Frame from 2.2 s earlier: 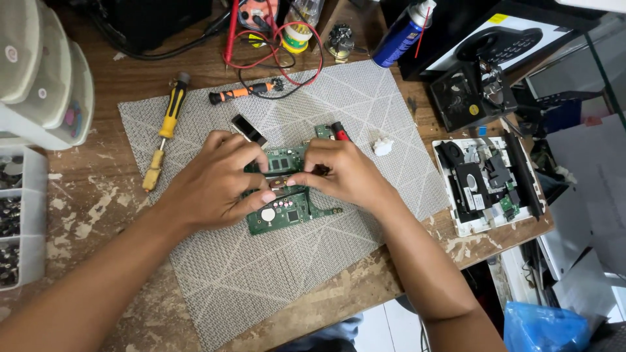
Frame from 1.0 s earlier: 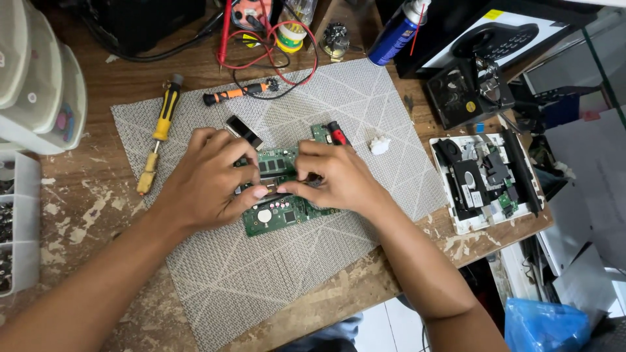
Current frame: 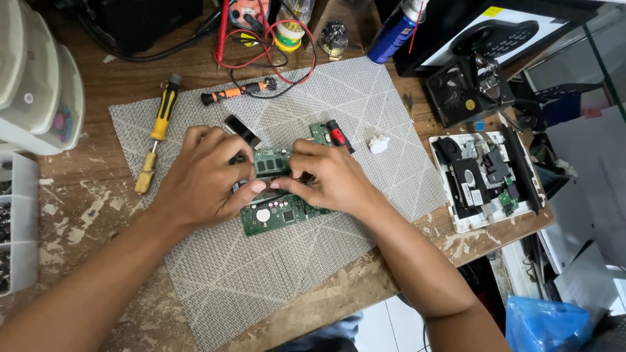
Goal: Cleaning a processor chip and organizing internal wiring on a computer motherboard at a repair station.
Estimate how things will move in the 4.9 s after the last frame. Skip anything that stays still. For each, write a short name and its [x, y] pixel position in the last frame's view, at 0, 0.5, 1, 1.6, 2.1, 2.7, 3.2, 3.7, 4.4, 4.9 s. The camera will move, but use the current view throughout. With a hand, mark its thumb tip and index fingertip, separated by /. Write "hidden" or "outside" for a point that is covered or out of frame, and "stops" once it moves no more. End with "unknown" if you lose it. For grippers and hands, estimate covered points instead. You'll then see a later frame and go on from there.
yellow-handled small brush: [301, 178] [308, 169] [305, 179] [308, 178] [309, 179] [310, 177] [305, 178] [361, 115] [369, 111] [369, 111]
red and black screwdriver: [338, 138] [338, 138] [338, 138] [338, 138] [338, 138] [338, 138] [338, 138] [338, 138] [363, 171] [356, 162]
left hand: [261, 183]/[242, 183] [261, 184]/[243, 183] [260, 183]/[242, 182] [262, 184]/[243, 184] [262, 185]/[245, 184] [257, 181]/[243, 181] [259, 176]/[245, 180] [262, 184]/[252, 182] [265, 197]/[252, 196] [265, 192]/[240, 196]
right hand: [276, 185]/[295, 182] [290, 174]/[310, 172] [288, 189]/[306, 183] [288, 188]/[307, 183] [287, 188]/[307, 184] [289, 185]/[308, 182] [284, 187]/[303, 183] [350, 122]/[354, 117] [340, 154]/[344, 141] [338, 155]/[338, 141]

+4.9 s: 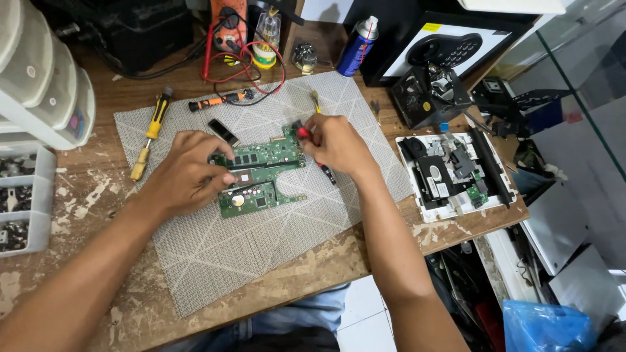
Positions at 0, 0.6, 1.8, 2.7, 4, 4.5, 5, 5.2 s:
yellow-handled small brush: [318, 109] [318, 109] [318, 109] [321, 124] [273, 159] [263, 155] [252, 158] [251, 160]
red and black screwdriver: [315, 152] [296, 126] [320, 139] [299, 125] stops
left hand: [235, 175]/[220, 185] [238, 182]/[221, 189] [238, 182]/[229, 184] [236, 181]/[227, 182] [238, 183]/[230, 185] [228, 171]/[228, 176] [230, 170]/[229, 171] [232, 170]/[229, 171]
right hand: [304, 149]/[305, 138] [298, 118]/[300, 95] [311, 133]/[301, 104] [317, 132]/[316, 121] [277, 159]/[281, 156] [269, 163]/[281, 156] [261, 165]/[271, 164] [262, 168]/[270, 166]

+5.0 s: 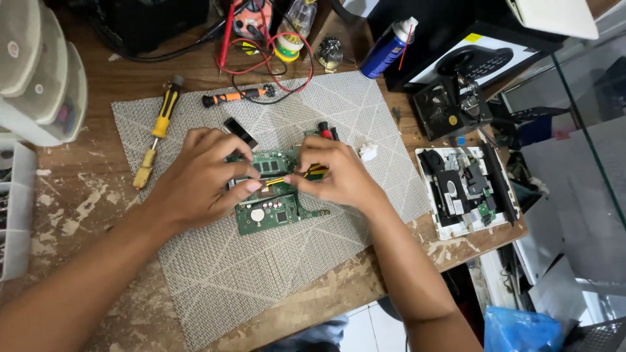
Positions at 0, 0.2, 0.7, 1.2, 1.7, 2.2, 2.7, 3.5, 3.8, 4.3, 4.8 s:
right hand: [289, 179]/[300, 178] [289, 181]/[298, 180] [288, 185]/[298, 183] [295, 185]/[305, 184] [291, 186]/[302, 183] [299, 184]/[311, 180] [295, 177]/[307, 177] [298, 178]/[308, 176] [298, 181]/[307, 180] [297, 184]/[308, 182] [298, 188]/[308, 184]

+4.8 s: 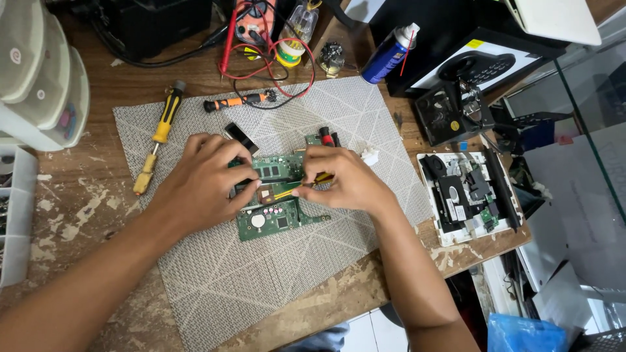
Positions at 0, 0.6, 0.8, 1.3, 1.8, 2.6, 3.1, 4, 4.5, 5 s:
yellow-handled small brush: [297, 189] [297, 184] [297, 184] [298, 182] [296, 183] [353, 131] [358, 151] [346, 128] stops
red and black screwdriver: [327, 140] [327, 140] [327, 140] [327, 140] [327, 140] [327, 140] [327, 140] [333, 163] [325, 158] [348, 170]
left hand: [256, 184]/[249, 185] [258, 184]/[250, 185] [256, 185]/[250, 184] [257, 185]/[250, 185] [255, 184]/[250, 184] [253, 175]/[246, 180] [260, 189]/[239, 199] [262, 206]/[249, 200] [262, 205]/[252, 198] [259, 205]/[258, 194]
right hand: [299, 193]/[309, 190] [297, 187]/[309, 185] [298, 186]/[309, 185] [299, 187]/[310, 184] [297, 186]/[309, 184] [349, 137]/[352, 126] [356, 136]/[355, 130] [326, 156]/[328, 147] [323, 155]/[323, 145] [342, 158]/[347, 144]

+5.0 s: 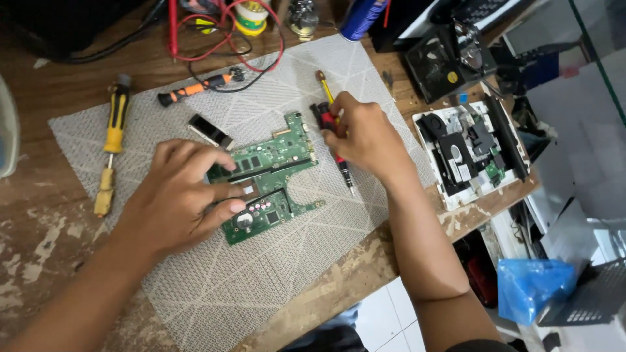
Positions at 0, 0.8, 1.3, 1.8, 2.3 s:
red and black screwdriver: [336, 150] [317, 136] stops
small flat black piece: [317, 115] [314, 117] [299, 148] [290, 174] [269, 183]
left hand: [242, 206]/[240, 193] [240, 205]/[239, 192] [241, 209]/[243, 183] [232, 179]/[229, 168] [230, 177]/[230, 169]
right hand: [328, 135]/[332, 120] [335, 132]/[323, 126] [295, 154]/[297, 160] [264, 182]/[262, 179] [261, 184]/[259, 183]

